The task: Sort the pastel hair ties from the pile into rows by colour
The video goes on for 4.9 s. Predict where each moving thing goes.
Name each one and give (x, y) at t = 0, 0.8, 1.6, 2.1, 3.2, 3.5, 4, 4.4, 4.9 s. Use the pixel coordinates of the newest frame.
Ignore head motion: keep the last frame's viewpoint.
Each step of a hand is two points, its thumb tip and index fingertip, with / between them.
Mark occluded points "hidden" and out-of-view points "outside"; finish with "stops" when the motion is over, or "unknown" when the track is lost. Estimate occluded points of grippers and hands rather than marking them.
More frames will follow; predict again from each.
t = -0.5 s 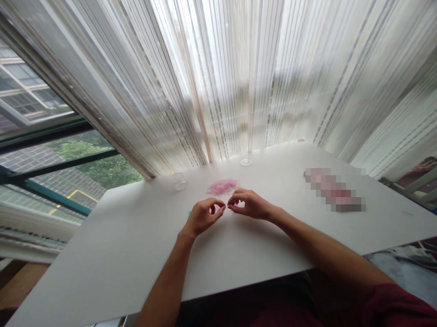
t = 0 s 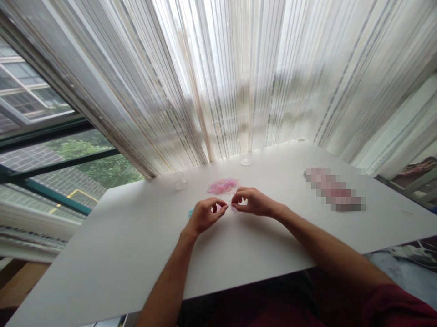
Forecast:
yellow hair tie: (229, 206) (247, 195) (247, 196) (247, 196) hidden hidden hidden hidden hidden
left hand: (227, 208)/(227, 208) (244, 197)/(243, 197) (243, 198)/(245, 198) (242, 198)/(245, 197) (223, 188)/(224, 186) (220, 183)/(221, 184) (233, 194)/(235, 192) (232, 190)/(234, 191) (235, 185)/(237, 186)
right hand: (235, 206)/(234, 207) (253, 195)/(251, 196) (253, 195)/(248, 197) (255, 195)/(247, 196) (248, 185)/(244, 185) (248, 185)/(244, 185) (246, 186)/(243, 187) stops

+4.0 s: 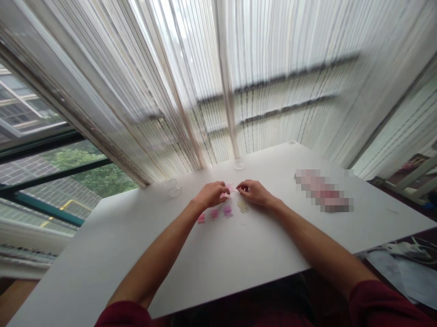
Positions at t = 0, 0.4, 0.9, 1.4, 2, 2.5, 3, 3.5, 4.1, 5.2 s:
light pink hair tie: hidden hidden hidden hidden (218, 195) (214, 197) (217, 199) (220, 189) (220, 208) (217, 214)
left hand: (226, 199)/(229, 197) (226, 195)/(228, 196) (228, 190)/(230, 190) (208, 206)/(209, 206) (215, 196)/(216, 197) (212, 200)/(213, 201) (213, 205)/(214, 206) (219, 190)/(220, 192) (217, 212)/(220, 210) (215, 216)/(217, 216)
right hand: (239, 190)/(236, 191) (239, 190)/(236, 191) (236, 191)/(234, 192) (237, 191)/(235, 193) (237, 192)/(236, 193) (237, 192)/(235, 194) (237, 192)/(236, 193) (237, 192)/(235, 193) (225, 207)/(224, 209) (223, 213)/(223, 214)

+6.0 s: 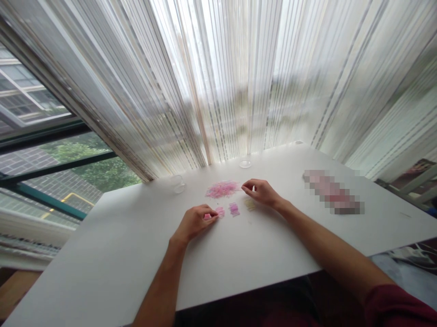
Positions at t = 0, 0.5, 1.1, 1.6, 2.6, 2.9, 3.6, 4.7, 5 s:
bright pink hair tie: hidden hidden hidden hidden hidden (206, 192) (206, 193) (222, 204) (224, 205)
left hand: (217, 217)/(219, 218) (217, 217)/(218, 217) (209, 190)/(211, 187) (206, 188)/(206, 189) (205, 192)/(205, 191) (205, 192)/(206, 193) (205, 194)/(206, 195) (220, 206)/(221, 206) (220, 208)/(222, 208)
right hand: (243, 188)/(243, 191) (244, 187)/(243, 190) (246, 185)/(244, 187) (245, 186)/(244, 188) (245, 186)/(243, 188) (245, 186)/(243, 188) (245, 186)/(243, 188) (230, 208)/(229, 206) (231, 207)/(230, 208)

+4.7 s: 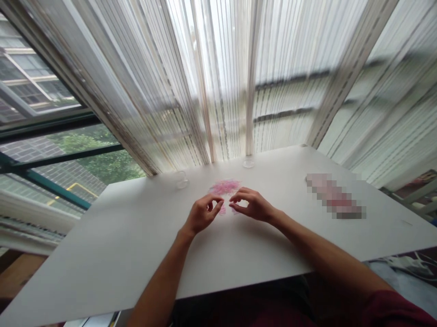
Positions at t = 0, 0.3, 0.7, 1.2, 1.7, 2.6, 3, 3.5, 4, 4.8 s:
bright pink hair tie: (224, 201) (226, 202) (228, 204) (228, 205) (227, 205) (226, 205) (225, 205) (210, 208) (204, 212) (205, 214)
left hand: (222, 203)/(223, 203) (222, 204)/(224, 205) (225, 207)/(227, 204) (225, 207)/(226, 206) (225, 207)/(226, 207) (224, 207)/(225, 207) (223, 207)/(224, 208) (211, 210)/(210, 209) (204, 211)/(203, 211) (206, 213)/(204, 212)

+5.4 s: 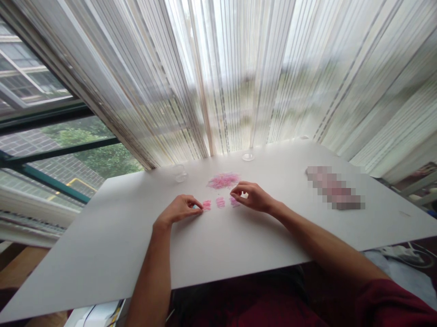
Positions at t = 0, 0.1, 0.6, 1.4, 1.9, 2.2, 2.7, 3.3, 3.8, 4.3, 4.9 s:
teal hair tie: hidden hidden hidden hidden hidden hidden hidden (207, 184) (211, 180) (223, 200) (225, 201)
left hand: (203, 212)/(203, 210) (203, 212)/(203, 210) (210, 210)/(208, 200) (208, 208)/(207, 204) (209, 206)/(208, 204) (205, 180)/(204, 182) (206, 179)/(210, 178) (205, 186)/(205, 187) (211, 181)/(209, 183) (222, 201)/(221, 204) (224, 204)/(223, 202)
right hand: (233, 196)/(232, 198) (234, 196)/(232, 198) (237, 189)/(236, 192) (246, 175)/(246, 178) (246, 175)/(245, 178) (246, 176)/(245, 178) (245, 177)/(244, 180) (245, 177)/(244, 179) (245, 177)/(244, 180) (227, 204)/(225, 199) (227, 203)/(226, 203)

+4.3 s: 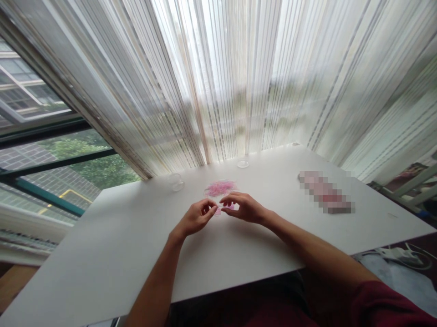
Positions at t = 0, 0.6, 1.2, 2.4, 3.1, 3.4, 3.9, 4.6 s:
teal hair tie: (218, 207) (221, 208) (218, 210) (186, 219) (187, 224) (187, 223) hidden hidden
left hand: (218, 208)/(217, 211) (220, 211)/(220, 209) (217, 212)/(217, 212) (185, 219)/(185, 218) (188, 224)/(183, 223) (188, 216)/(184, 218) (216, 188)/(218, 183) (217, 182)/(218, 182)
right hand: (223, 211)/(221, 206) (223, 210)/(222, 210) (223, 212)/(222, 213) (230, 198)/(230, 201) (231, 197)/(230, 200) (239, 185)/(238, 187) stops

